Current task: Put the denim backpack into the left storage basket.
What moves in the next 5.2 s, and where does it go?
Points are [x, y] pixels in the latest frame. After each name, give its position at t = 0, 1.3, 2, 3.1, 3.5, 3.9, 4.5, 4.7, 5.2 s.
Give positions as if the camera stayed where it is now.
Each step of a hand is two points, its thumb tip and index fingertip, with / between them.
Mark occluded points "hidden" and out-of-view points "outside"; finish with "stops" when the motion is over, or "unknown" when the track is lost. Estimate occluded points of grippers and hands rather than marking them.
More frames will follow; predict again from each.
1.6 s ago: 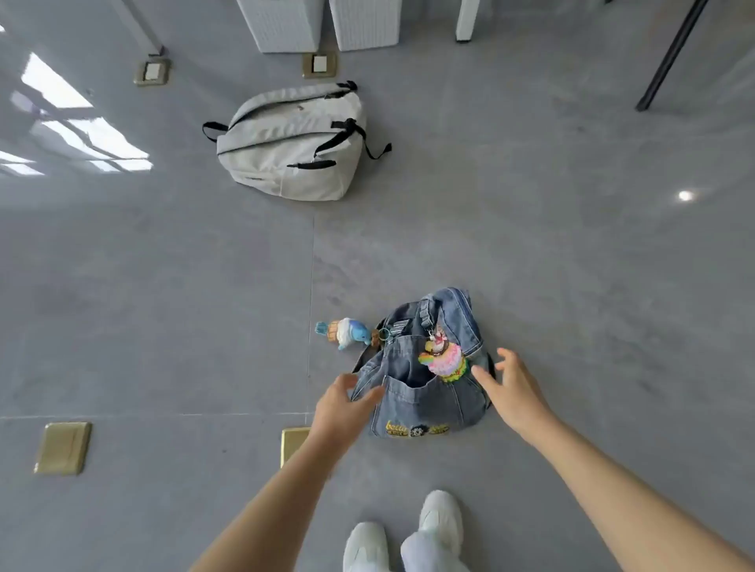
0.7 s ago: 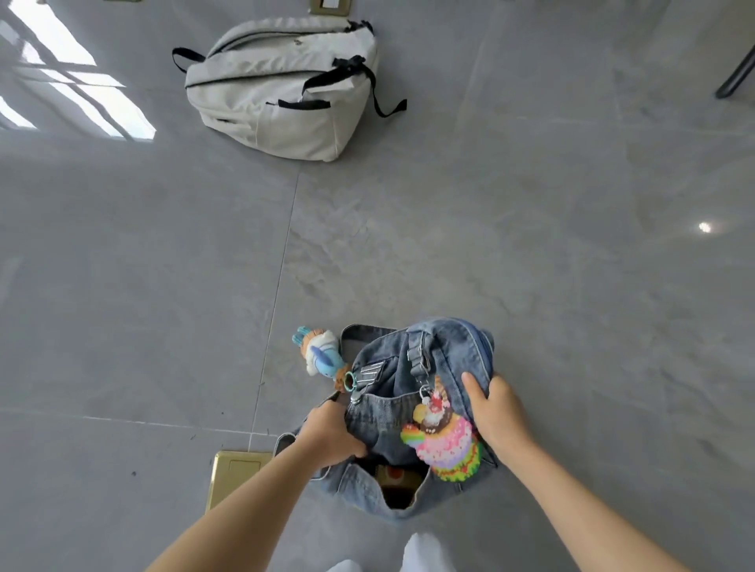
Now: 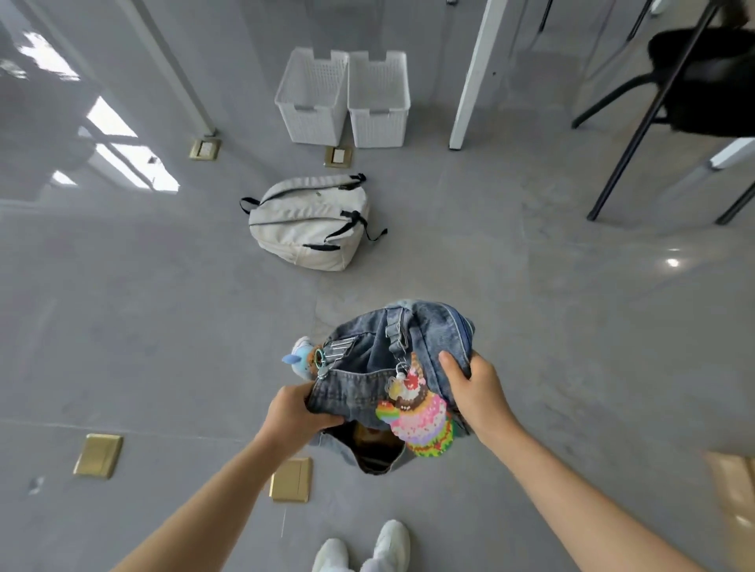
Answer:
blue denim backpack: [389, 380] outside outside [290, 24] [277, 59] [276, 39] [298, 37] [298, 55] [299, 58]
left hand: [342, 423]/[331, 412] outside [303, 1]/[304, 6] [285, 26]/[286, 34] [267, 40]/[271, 39] [252, 15]/[253, 18] [270, 11]/[270, 14] [280, 19]/[276, 25] [287, 26]/[282, 30]
right hand: [442, 352]/[438, 359] outside outside [326, 42]/[340, 60] [309, 84]/[314, 90] [293, 40]/[292, 40] [311, 37]/[310, 41] [312, 70]/[312, 74] [313, 76]/[319, 80]

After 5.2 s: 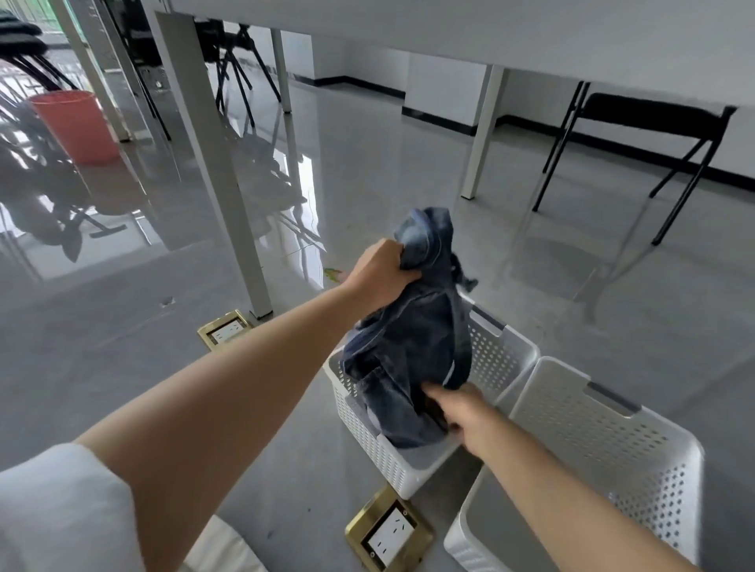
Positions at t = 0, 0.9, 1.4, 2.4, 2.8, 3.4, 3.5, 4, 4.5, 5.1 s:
blue denim backpack: [410, 336] [421, 358] [441, 341] [475, 380] [444, 386] [441, 352] [447, 366] [424, 358] [423, 353] [409, 349]
left hand: [416, 273]/[405, 273] [404, 441]/[370, 353] [356, 359]/[369, 364] [398, 400]/[404, 404] [477, 331]/[463, 313] [469, 257]/[464, 257] [468, 277]/[456, 286] [412, 251]/[403, 257] [392, 252]/[387, 259] [383, 246]/[378, 249]
right hand: [420, 382]/[435, 385] [432, 267]/[444, 269] [500, 243]/[513, 241] [569, 335]/[575, 336] [497, 309]/[504, 304] [503, 265]/[511, 270] [504, 290]/[513, 288] [474, 334]/[473, 347] [528, 239]/[527, 230] [464, 350]/[457, 336]

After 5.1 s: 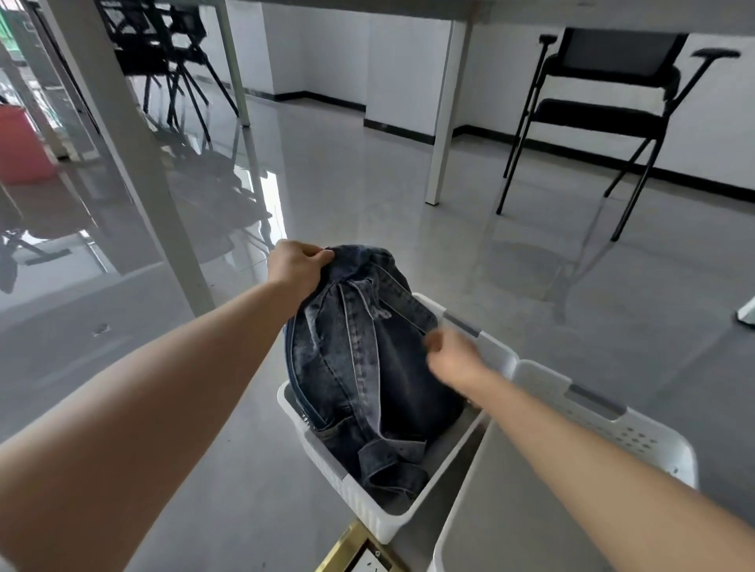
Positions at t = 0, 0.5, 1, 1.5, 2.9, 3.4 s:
blue denim backpack: [368, 363] [358, 373] [362, 377] [365, 374] [362, 378] [347, 405]
left hand: [330, 249]/[327, 253] [307, 259]/[307, 261] [319, 256]/[321, 262] [317, 259]/[322, 273] [285, 360]/[284, 383] [227, 456]/[233, 458]
right hand: [430, 360]/[422, 345] [436, 324]/[430, 342] [409, 341]/[420, 350] [445, 362]/[459, 360] [383, 292]/[390, 288] [285, 358]/[282, 332]

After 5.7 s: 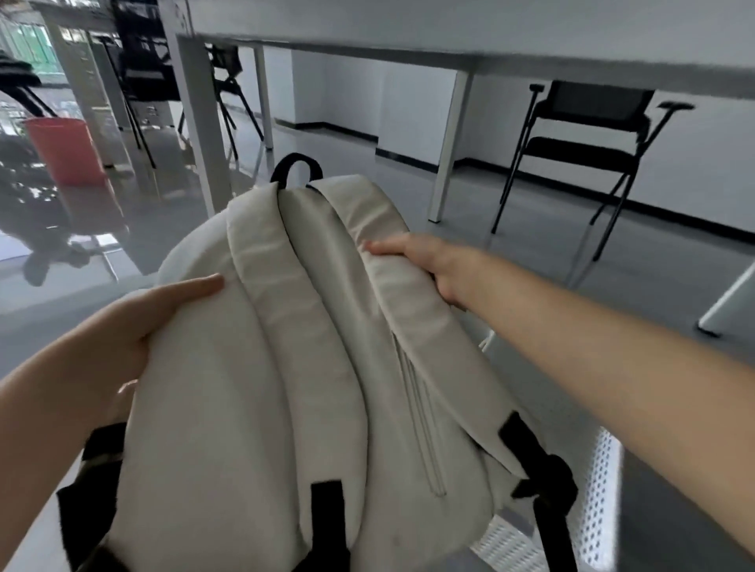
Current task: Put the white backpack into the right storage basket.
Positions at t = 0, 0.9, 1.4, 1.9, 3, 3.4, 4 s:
white backpack with black trim: [313, 389] [593, 340] [724, 364] [615, 366] [627, 387] [574, 399] [628, 408]
left hand: [230, 274]/[241, 291] [590, 269]/[578, 260] [680, 393]/[708, 383] [579, 372]/[565, 382] [582, 351]/[566, 331] [519, 308]/[524, 323] [550, 386]/[541, 401]
right hand: [364, 252]/[372, 271] outside/[710, 258] unknown

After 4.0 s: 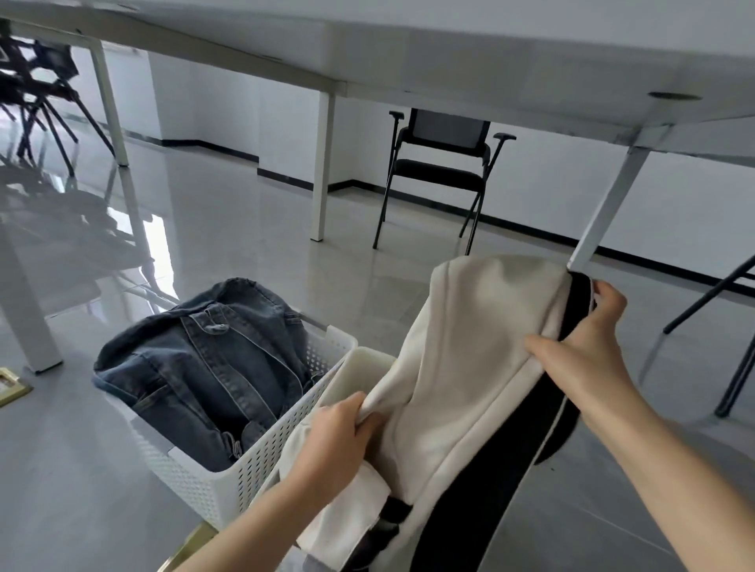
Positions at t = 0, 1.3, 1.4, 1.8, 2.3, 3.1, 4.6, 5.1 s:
white backpack with black trim: [454, 413] [393, 406] [395, 408] [401, 410] [378, 421] [360, 430] [345, 415] [332, 414]
right hand: [530, 334]/[585, 276] [441, 330]/[465, 280] [443, 333]/[464, 283] [441, 335]/[453, 287] [398, 388]/[398, 319] [432, 488]/[435, 477] [438, 322]/[450, 333] [388, 386]/[428, 371]

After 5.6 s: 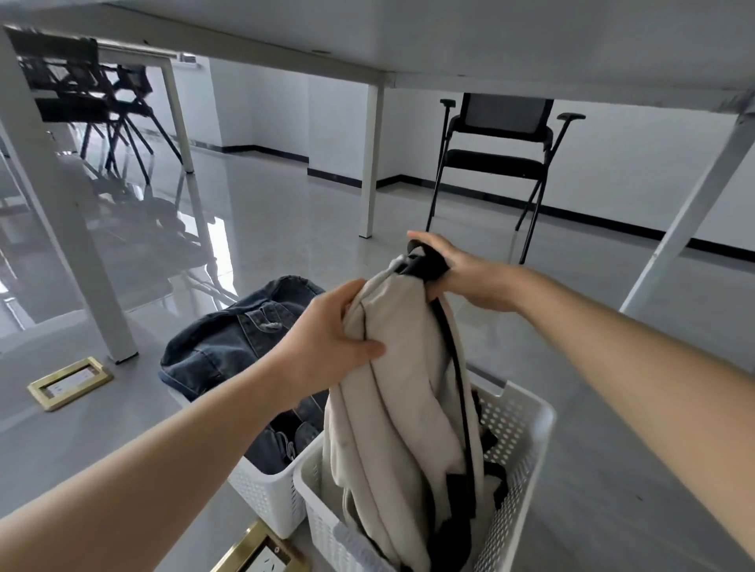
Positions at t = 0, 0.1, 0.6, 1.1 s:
white backpack with black trim: [399, 413] [406, 402] [420, 420] [403, 420]
left hand: [380, 351]/[381, 310] [390, 330]/[398, 291] [382, 455]/[376, 448] [381, 449]/[377, 435]
right hand: [424, 300]/[400, 243] [437, 292]/[419, 258] [464, 298]/[462, 277] [430, 348]/[447, 321]

